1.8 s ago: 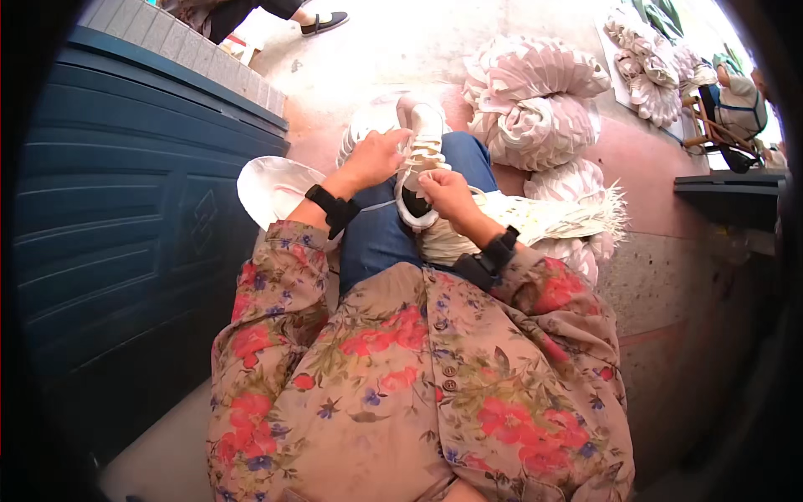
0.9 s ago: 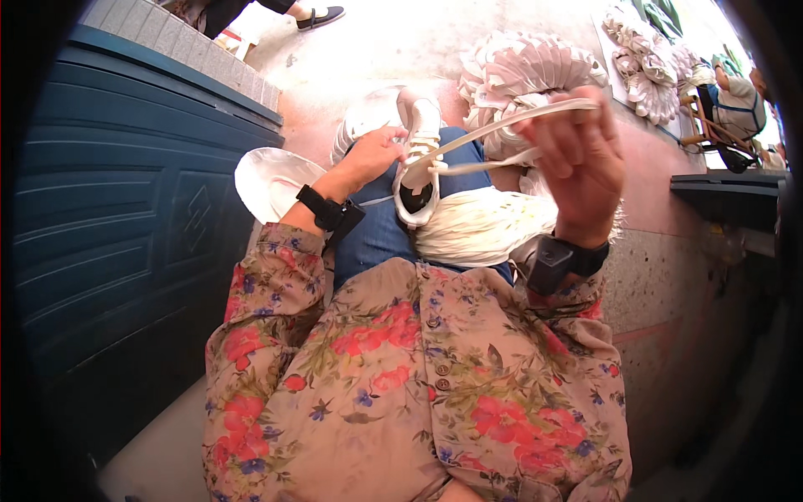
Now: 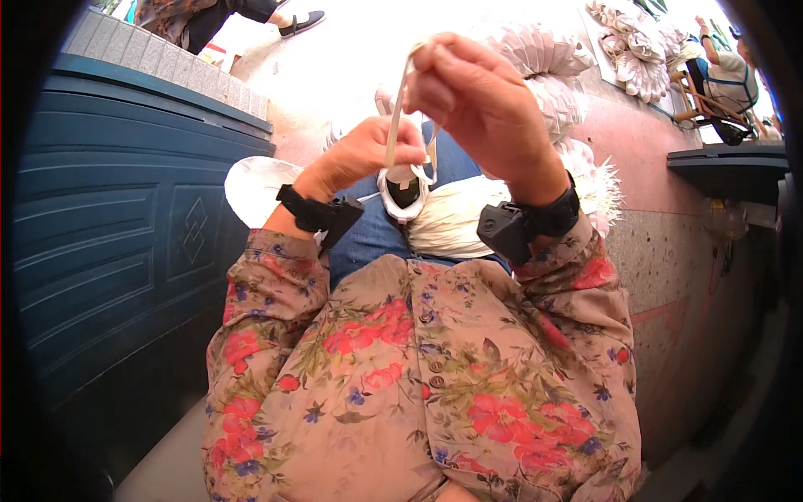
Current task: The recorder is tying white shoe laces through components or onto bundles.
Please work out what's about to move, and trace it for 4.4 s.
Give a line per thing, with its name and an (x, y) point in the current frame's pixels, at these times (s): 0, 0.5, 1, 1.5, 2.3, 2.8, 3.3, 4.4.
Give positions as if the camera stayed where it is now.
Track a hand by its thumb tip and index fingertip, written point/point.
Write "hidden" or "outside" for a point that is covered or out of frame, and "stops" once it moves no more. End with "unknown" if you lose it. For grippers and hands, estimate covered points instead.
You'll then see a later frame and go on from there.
white shoe upper: (403, 161) (403, 161) (403, 161) (403, 161) (403, 161) (403, 161) (403, 161) (389, 153)
white shoelace: (398, 110) (396, 146) (412, 138) (389, 151) (401, 157) stops
left hand: (424, 162)/(421, 156) (382, 117)/(443, 100) (439, 178)/(452, 164) (474, 177)/(474, 169) (371, 166)/(370, 173) (367, 174)/(368, 175) (375, 170)/(374, 169) (383, 179)/(373, 177)
right hand: (448, 52)/(411, 64) (414, 88)/(399, 118) (455, 94)/(444, 125) (415, 118)/(408, 143) (441, 171)/(443, 173) (435, 163)/(437, 169) (429, 170)/(428, 172) (419, 176)/(427, 166)

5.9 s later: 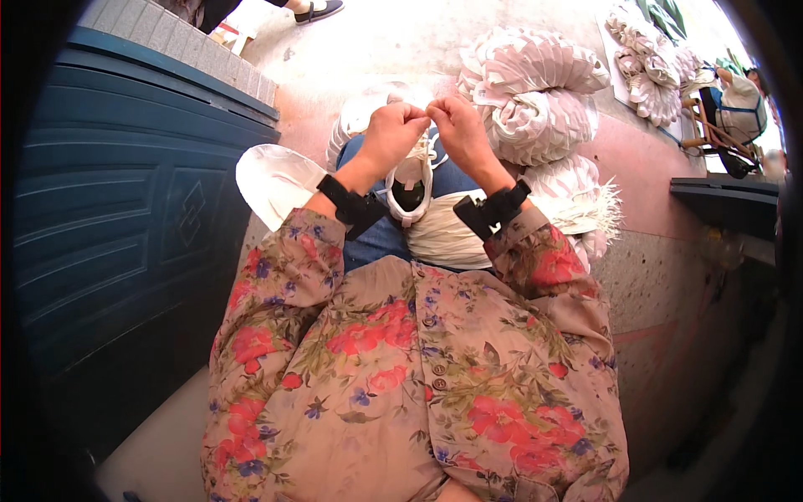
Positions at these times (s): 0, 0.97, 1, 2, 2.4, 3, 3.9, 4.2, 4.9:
white shoelace: (430, 144) (401, 158) (401, 158) hidden hidden hidden hidden hidden hidden
white shoe upper: (284, 188) (297, 180) (302, 181) (369, 144) (400, 163) (410, 152) (405, 163) stops
stack of white shoe uppers: (279, 184) (279, 184) (279, 184) (279, 184) (279, 184) (279, 184) (279, 184) (277, 258) (268, 199)
left hand: (424, 122)/(423, 121) (268, 174)/(267, 160) (262, 175)/(263, 164) (369, 183)/(368, 167) (381, 208)/(383, 185) (402, 206)/(421, 188) (240, 279)/(238, 272) (307, 301)/(306, 288) (256, 222)/(273, 214)
right hand: (433, 113)/(434, 108) (302, 211)/(311, 207) (308, 208)/(319, 208) (454, 162)/(443, 168) (440, 150)/(420, 149) (447, 172)/(456, 161) (420, 174)/(415, 155) (329, 246)/(310, 234) (305, 223)/(294, 208)

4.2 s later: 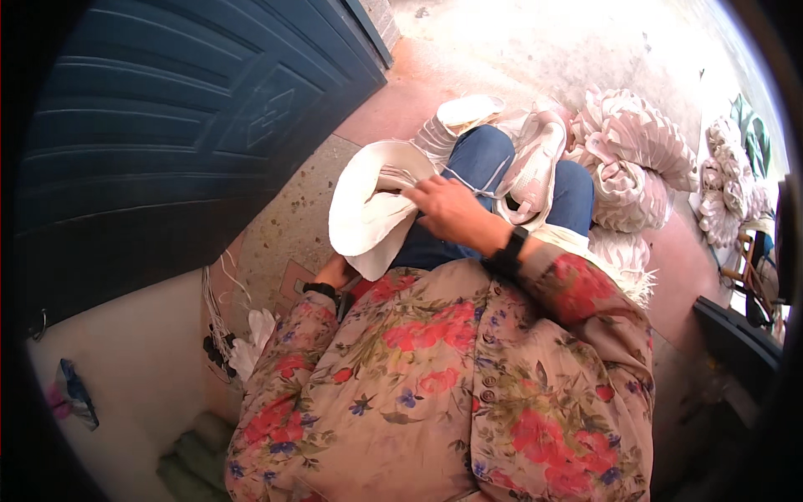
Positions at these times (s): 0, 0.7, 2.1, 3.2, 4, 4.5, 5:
white shoelace: hidden hidden (563, 229) (703, 218) (570, 178) (555, 155) (546, 151)
stack of white shoe uppers: (379, 205) (392, 141) (499, 120) stops
left hand: (358, 254)/(361, 241) (342, 154)/(362, 154) (558, 219)/(561, 212) (642, 190)/(630, 198) (538, 150)/(535, 140) stops
right hand: (425, 215)/(413, 194) (408, 180)/(404, 160) (576, 240)/(575, 237) (751, 260)/(746, 257) (575, 182)/(565, 183) (558, 163)/(556, 161) (554, 157)/(551, 158)

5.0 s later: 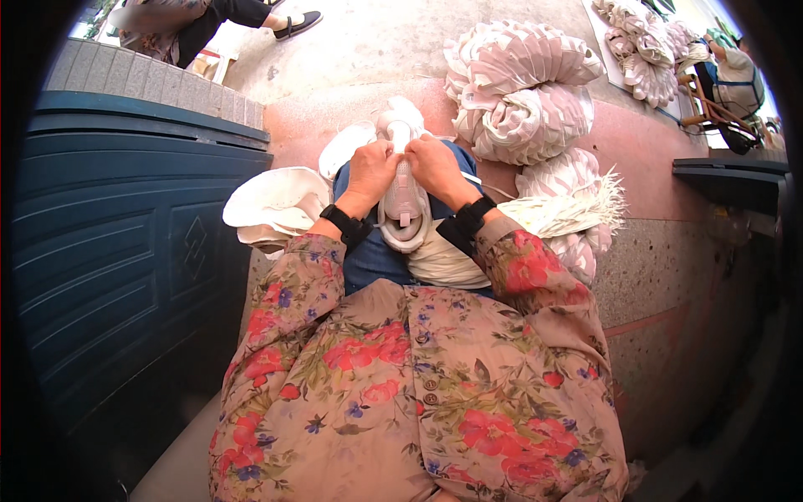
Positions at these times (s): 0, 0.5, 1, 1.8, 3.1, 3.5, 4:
white shoelace: (403, 152) (396, 151) (401, 160) (412, 159) (412, 162) (415, 176) hidden
left hand: (399, 155)/(390, 154) (379, 148)/(378, 146) (86, 276)/(85, 283) (407, 161)/(408, 163) (407, 167)/(399, 167) (415, 165)/(406, 178) (402, 138)/(403, 137)
right hand: (411, 154)/(412, 155) (412, 155)/(416, 140) (662, 186)/(657, 177) (427, 172)/(429, 172) (416, 163)/(419, 164) (423, 200)/(418, 197) unknown

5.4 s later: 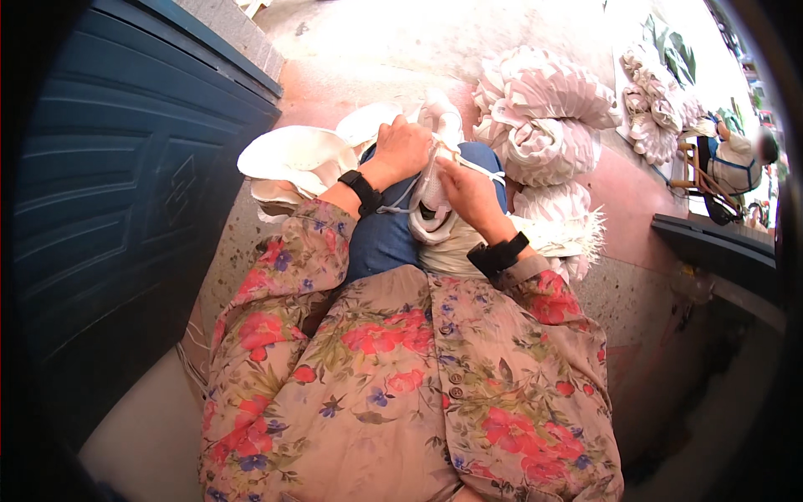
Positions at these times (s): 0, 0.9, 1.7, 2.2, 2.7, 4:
white shoelace: (449, 153) (437, 150) (473, 175) (456, 162) (452, 152) (459, 163)
left hand: (428, 143)/(423, 144) (424, 153)/(427, 148) (459, 205)/(463, 198) (447, 166)/(448, 175) (431, 151)/(431, 148) (428, 141)/(417, 145)
right hand: (444, 173)/(442, 168) (436, 166)/(440, 168) (480, 201)/(474, 211) (466, 172)/(448, 167) (478, 161)/(461, 159) (431, 196)/(431, 188)

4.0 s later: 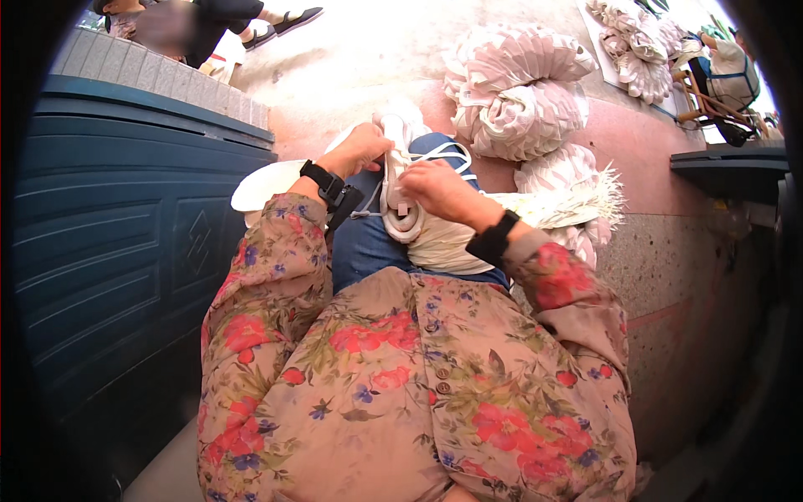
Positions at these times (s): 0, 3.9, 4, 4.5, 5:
white shoelace: (429, 156) (392, 154) (392, 154) (391, 156) (397, 152)
left hand: (397, 145)/(390, 152) (354, 148)/(357, 158) (375, 159)/(379, 167) (373, 166)/(377, 173) (384, 154)/(380, 156)
right hand: (411, 196)/(409, 188) (420, 171)/(420, 170) (419, 160)/(421, 161) (417, 161)/(417, 164) (416, 157)/(423, 154)

